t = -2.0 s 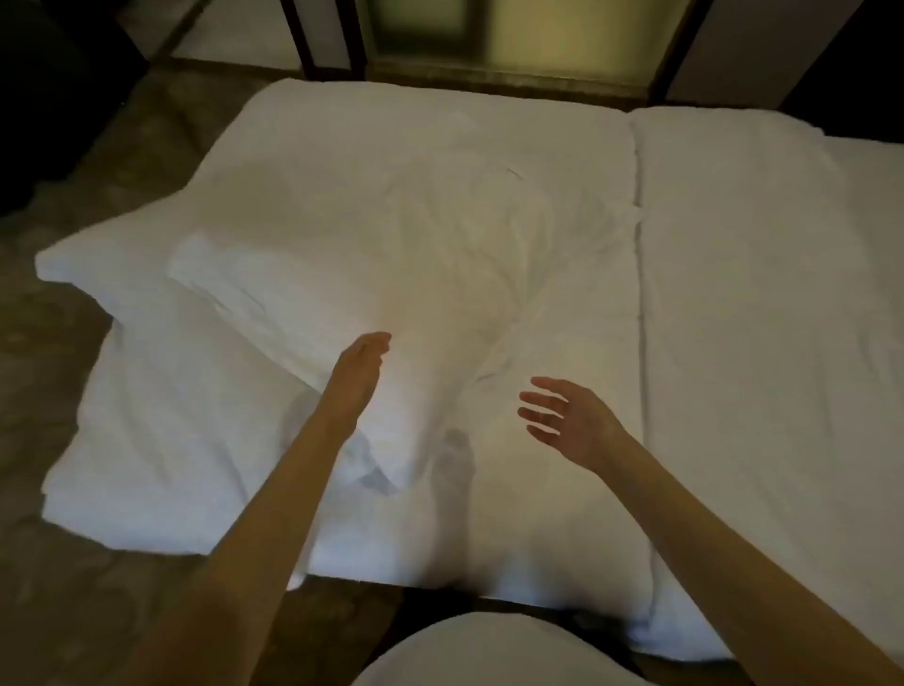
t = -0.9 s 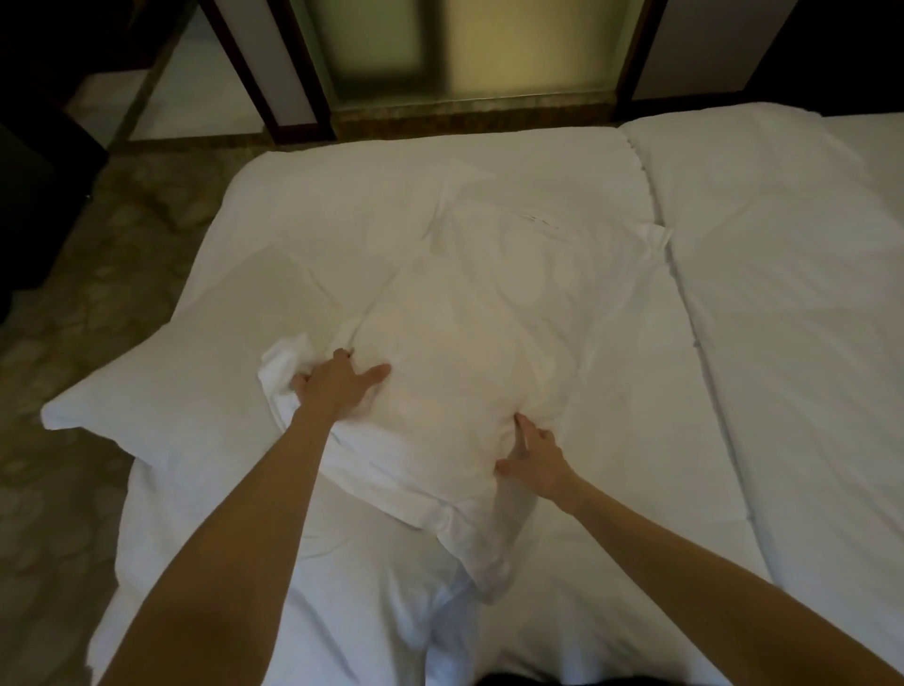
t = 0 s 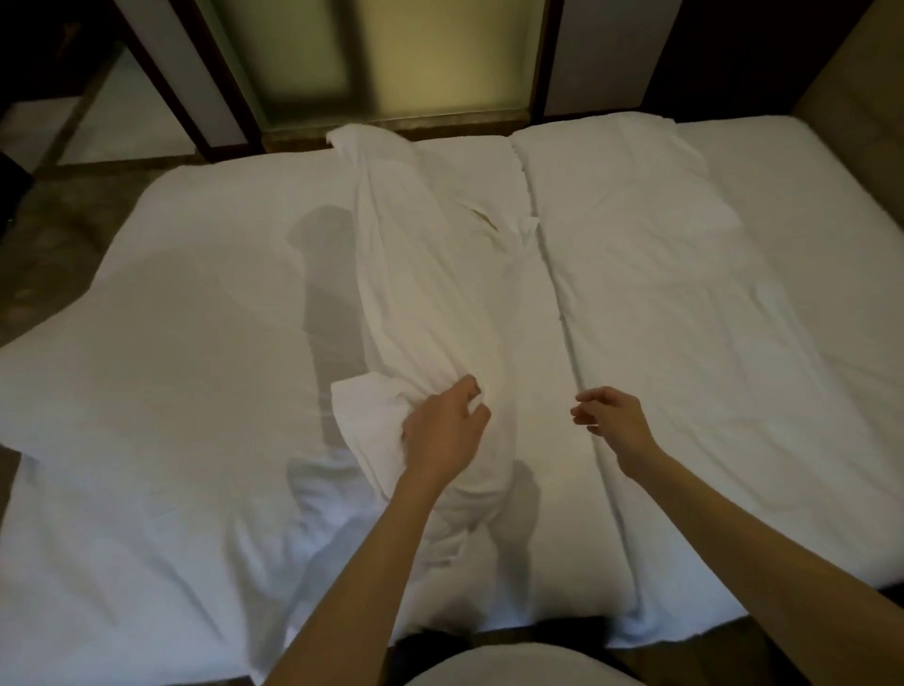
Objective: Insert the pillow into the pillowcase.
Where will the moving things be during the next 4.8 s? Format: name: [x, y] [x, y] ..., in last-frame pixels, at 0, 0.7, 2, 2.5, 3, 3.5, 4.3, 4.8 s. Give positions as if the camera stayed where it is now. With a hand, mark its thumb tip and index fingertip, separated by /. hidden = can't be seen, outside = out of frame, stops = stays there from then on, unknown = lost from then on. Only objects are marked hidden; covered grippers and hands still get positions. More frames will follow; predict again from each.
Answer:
white pillow in flanged pillowcase: [431, 318] [494, 309] [583, 365] [599, 374] [771, 310] [899, 152] outside outside
left hand: [485, 402]/[477, 405] [561, 425]/[570, 429] [510, 393]/[465, 389] [566, 393]/[536, 389] [796, 267]/[800, 256] outside outside [875, 116]/[838, 115]
right hand: [588, 413]/[577, 405] [658, 411]/[650, 405] [670, 427]/[689, 441] [699, 422]/[707, 435] outside outside outside outside

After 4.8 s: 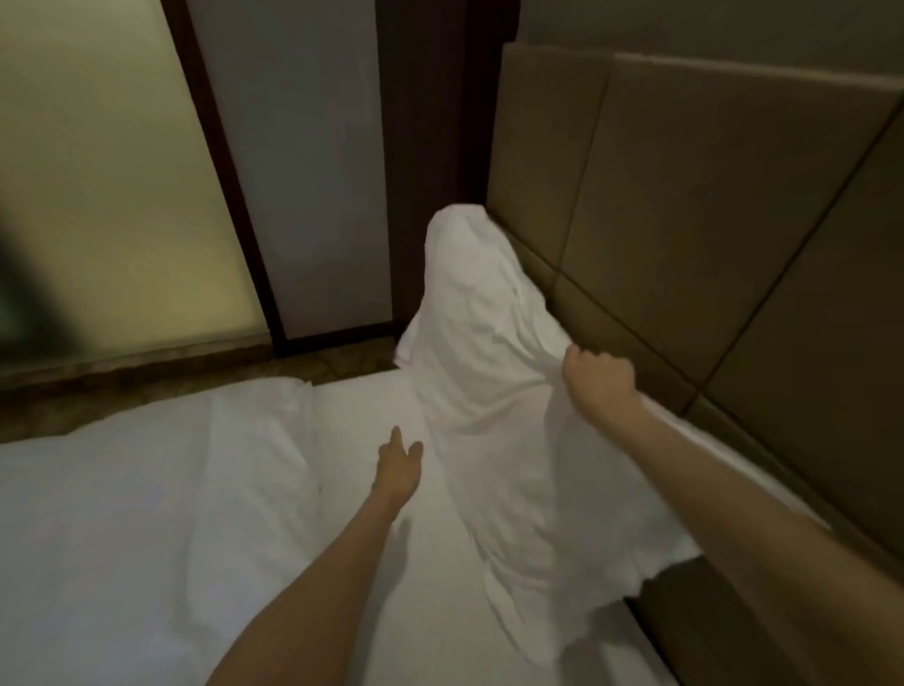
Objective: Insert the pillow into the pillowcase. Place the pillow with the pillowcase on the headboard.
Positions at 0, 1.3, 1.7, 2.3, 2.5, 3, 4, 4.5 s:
white pillow in flanged pillowcase: [516, 424] [534, 434] [530, 421] [531, 386] stops
left hand: [415, 439]/[391, 427] [379, 443]/[400, 440] [344, 534]/[378, 528] outside unknown
right hand: [580, 370]/[578, 359] [664, 417]/[655, 418] [759, 542]/[748, 554] unknown

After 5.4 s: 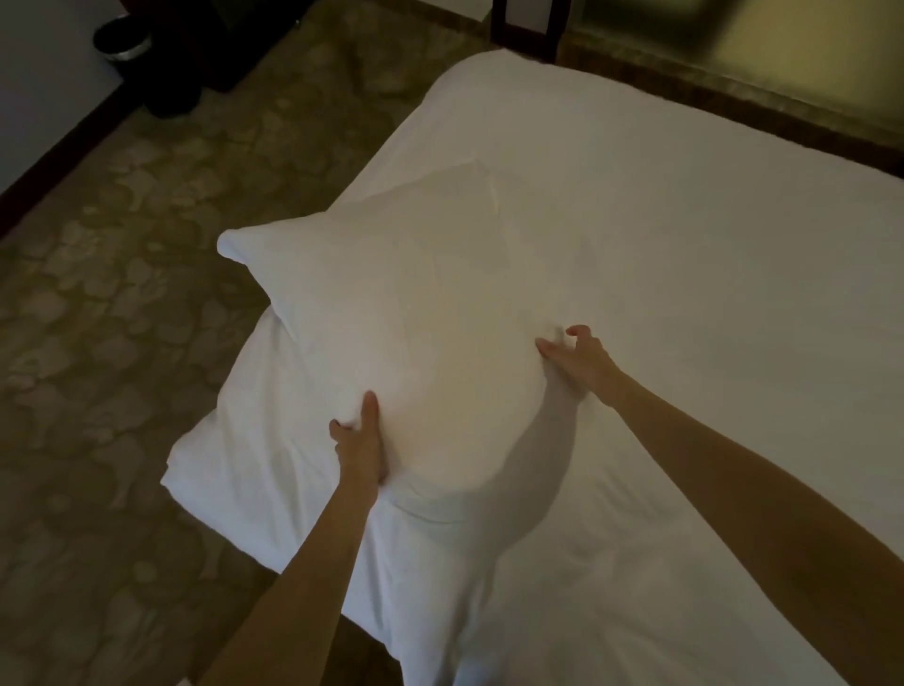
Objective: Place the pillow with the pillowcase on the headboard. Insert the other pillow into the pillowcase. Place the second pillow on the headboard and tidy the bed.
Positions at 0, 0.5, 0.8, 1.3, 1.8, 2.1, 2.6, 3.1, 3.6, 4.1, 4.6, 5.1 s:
plump white pillow in pillowcase: [431, 361] [429, 359] [438, 370] [521, 461] [708, 529] [883, 654] outside outside outside outside outside outside
left hand: [369, 394]/[336, 420] [361, 403]/[350, 436] [358, 421]/[379, 441] [416, 480]/[445, 513] [733, 608]/[753, 668] outside outside outside outside outside outside outside
right hand: [537, 337]/[567, 334] [523, 347]/[550, 367] [538, 362]/[561, 398] [670, 460]/[695, 523] outside outside outside unknown

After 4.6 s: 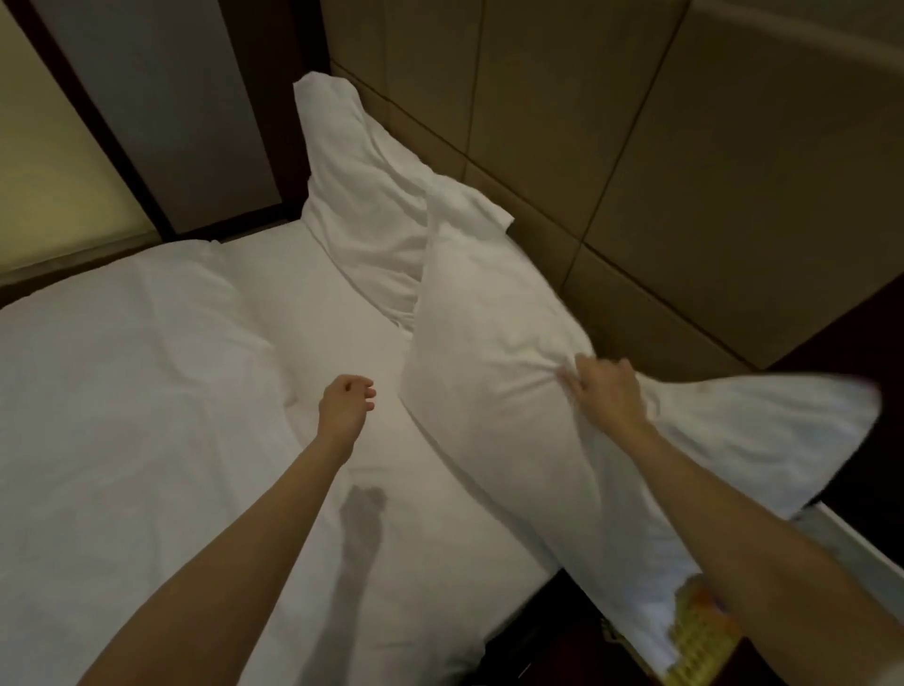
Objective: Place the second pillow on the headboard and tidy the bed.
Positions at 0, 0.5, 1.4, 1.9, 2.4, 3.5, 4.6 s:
plump white pillow in pillowcase: [565, 417] [554, 413] [518, 370] [533, 382] [543, 381] [551, 383] [528, 375]
left hand: [354, 385]/[371, 385] [397, 358]/[411, 361] [369, 323]/[386, 322] [446, 323]/[457, 323] [533, 288]/[557, 261] [464, 266]/[468, 270] [363, 280]/[375, 280]
right hand: [566, 370]/[583, 376] [526, 351]/[571, 308] [503, 283]/[523, 281] [559, 378]/[585, 394] [613, 407]/[626, 397] [609, 334]/[604, 327] [488, 295]/[489, 266]

